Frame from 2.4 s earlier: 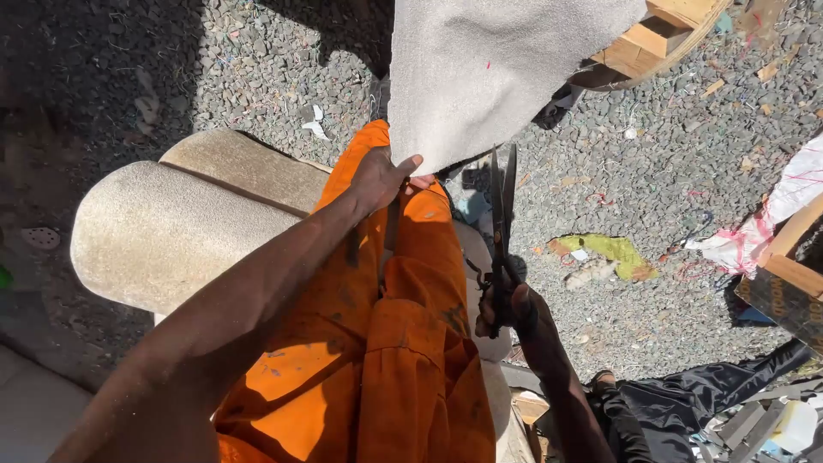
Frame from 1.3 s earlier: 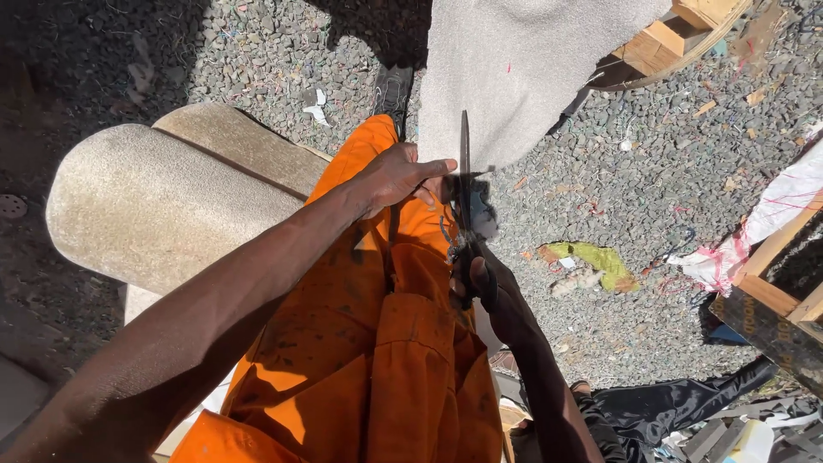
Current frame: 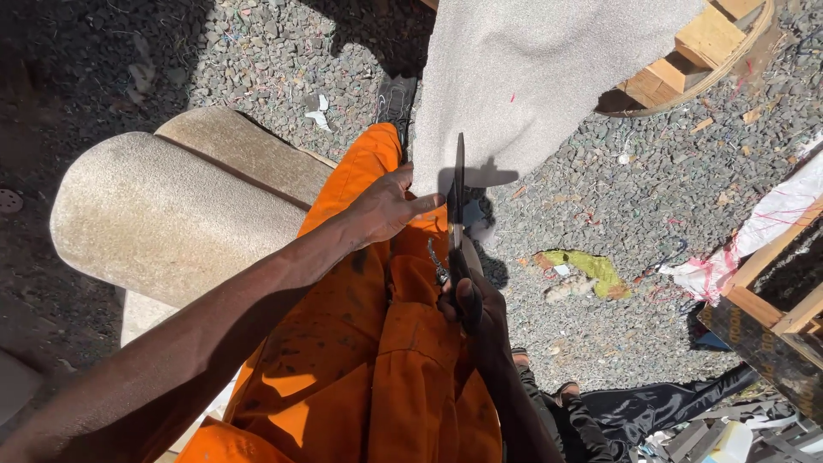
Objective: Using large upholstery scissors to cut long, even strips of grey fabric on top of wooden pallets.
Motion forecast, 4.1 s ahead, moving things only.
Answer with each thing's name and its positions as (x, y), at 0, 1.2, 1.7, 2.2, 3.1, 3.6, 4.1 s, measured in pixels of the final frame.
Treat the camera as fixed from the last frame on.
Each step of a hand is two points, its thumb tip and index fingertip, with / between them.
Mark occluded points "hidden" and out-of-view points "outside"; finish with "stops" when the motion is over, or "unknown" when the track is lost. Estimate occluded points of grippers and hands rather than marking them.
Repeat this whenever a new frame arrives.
large black upholstery scissors: (457, 240) (484, 168) (502, 145) (514, 134) (526, 49) (520, 39) (519, 17)
light grey fabric sheet: (527, 71) (547, 55) (561, 45) (576, 38) outside outside (565, 10)
left hand: (437, 201)/(431, 190) (452, 204)/(442, 213) (430, 225)/(420, 228) (438, 227)/(425, 249) (434, 257)/(409, 262) (403, 264)/(374, 266) (385, 249)/(386, 243)
right hand: (466, 274)/(442, 295) (516, 205)/(469, 237) (529, 196)/(482, 226) (540, 166)/(497, 210) (563, 83)/(500, 143) (534, 68)/(496, 125) (528, 46)/(487, 101)

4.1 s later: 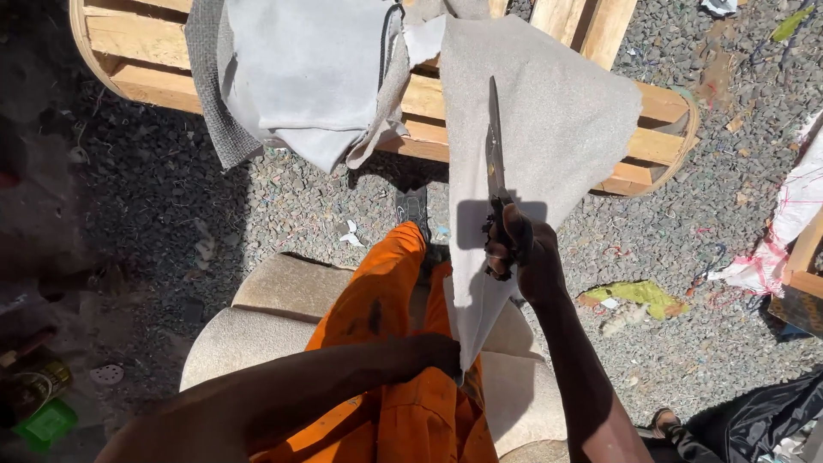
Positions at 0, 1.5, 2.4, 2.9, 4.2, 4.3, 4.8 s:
large black upholstery scissors: (496, 183) (512, 148) (524, 142) (520, 122) (530, 177) (527, 172) (500, 154)
light grey fabric sheet: (527, 126) (537, 102) (537, 87) (535, 78) (518, 93) (515, 88) (515, 96)
left hand: (440, 355)/(438, 347) (493, 137)/(471, 140) (501, 170)/(506, 182) (501, 207)/(507, 220) (483, 144)/(487, 187) (483, 153)/(484, 194) (488, 191)/(493, 213)
right hand: (510, 205)/(491, 241) (534, 168)/(509, 234) (564, 150)/(533, 219) (555, 123)/(532, 195) (560, 213)/(530, 246) (570, 198)/(532, 237) (532, 174)/(510, 246)

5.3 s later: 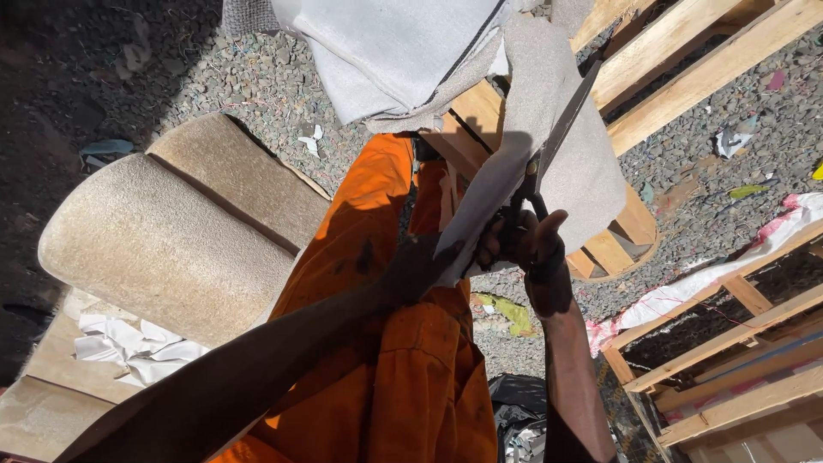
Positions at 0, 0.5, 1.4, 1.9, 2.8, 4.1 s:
large black upholstery scissors: (538, 167) (552, 120) (612, 130) (587, 134) (567, 123) (752, 88)
light grey fabric sheet: (553, 148) (552, 148) (596, 110) (577, 104) (530, 120) (538, 124)
left hand: (467, 239)/(449, 261) (463, 249)/(446, 268) (585, 105)/(567, 74) (608, 20)/(600, 17) (529, 46)/(551, 24) (597, 35)/(572, 67)
right hand: (562, 208)/(491, 225) (615, 139)/(535, 185) (654, 189)/(555, 209) (608, 202)/(533, 200) (613, 188)/(531, 215) (801, 145)/(685, 136)

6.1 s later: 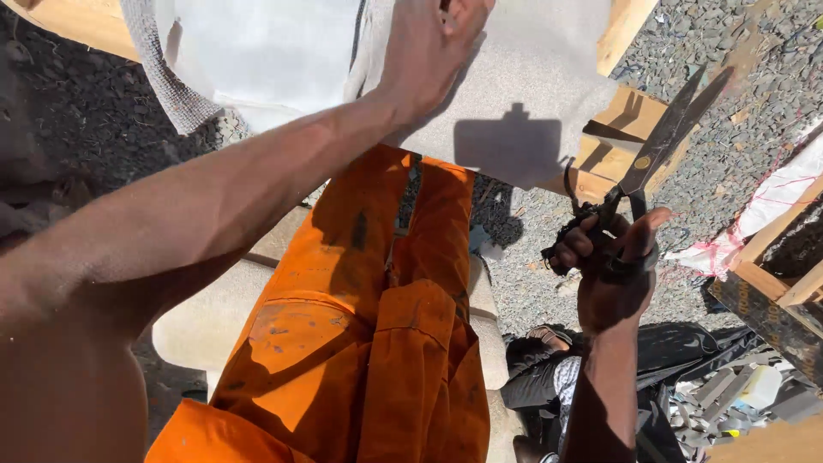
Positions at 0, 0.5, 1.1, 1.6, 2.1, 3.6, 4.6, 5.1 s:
large black upholstery scissors: (640, 167) (566, 216) (547, 264) (506, 321) (468, 345) (457, 346) (445, 323) (452, 304)
light grey fabric sheet: (514, 80) (501, 87) (484, 122) (451, 149) (446, 223) (455, 246) (468, 221) (479, 203)
left hand: (462, 46)/(452, 62) (416, 158)/(393, 137) (428, 189)/(408, 170) (416, 230)/(408, 230) (441, 270)/(427, 263) (434, 316)/(433, 309) (423, 308)/(418, 306) (425, 309)/(424, 312)
right hand: (664, 217)/(582, 230) (588, 258)/(521, 268) (567, 312)/(516, 311) (524, 351)/(488, 359) (492, 375)/(465, 391) (478, 378)/(459, 393) (466, 361)/(444, 372) (481, 337)/(453, 350)

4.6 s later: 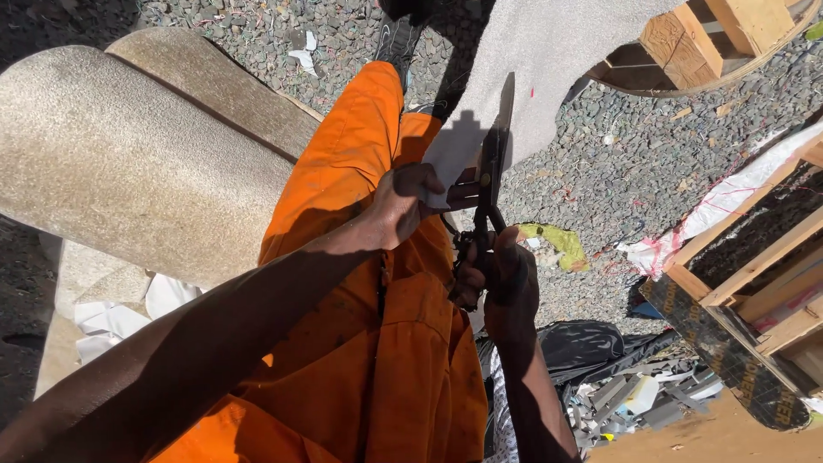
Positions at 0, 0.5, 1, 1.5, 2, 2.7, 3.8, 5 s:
large black upholstery scissors: (489, 183) (518, 141) (530, 121) (545, 123) (520, 137) (509, 149) (517, 118) (568, 63)
light grey fabric sheet: (547, 51) (567, 27) (592, 23) outside (599, 1) (587, 3) outside outside
left hand: (435, 189)/(428, 189) (435, 194)/(431, 200) (427, 211)/(423, 217) (497, 100)/(479, 37) (519, 88)/(518, 77) (514, 94)/(504, 87) (505, 91)/(493, 122) (470, 164)/(432, 185)
right hand: (518, 227)/(463, 260) (562, 181)/(490, 223) (571, 160)/(495, 203) (581, 178)/(497, 208) (550, 182)/(472, 207) (513, 191)/(470, 225) (540, 170)/(477, 209) (610, 106)/(517, 155)

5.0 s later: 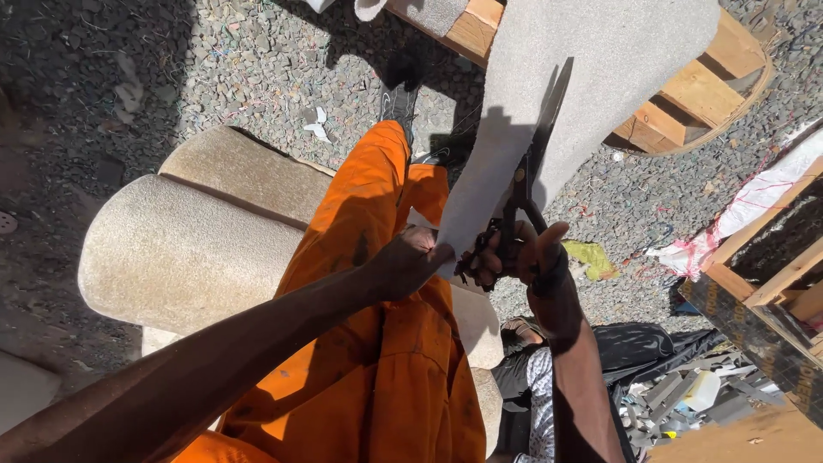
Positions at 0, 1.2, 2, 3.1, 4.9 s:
large black upholstery scissors: (523, 175) (549, 133) (574, 51) (613, 8) (589, 70)
light grey fabric sheet: (579, 71) (592, 51) (590, 56) (606, 61) (606, 22)
left hand: (459, 244)/(428, 265) (446, 278)/(420, 289) (449, 324)/(437, 321) (430, 270)/(442, 230) (561, 71)/(555, 69)
right hand: (557, 219)/(493, 245) (602, 186)/(513, 209) (625, 100)/(539, 139) (659, 44)/(566, 104) (659, 117)/(557, 175)

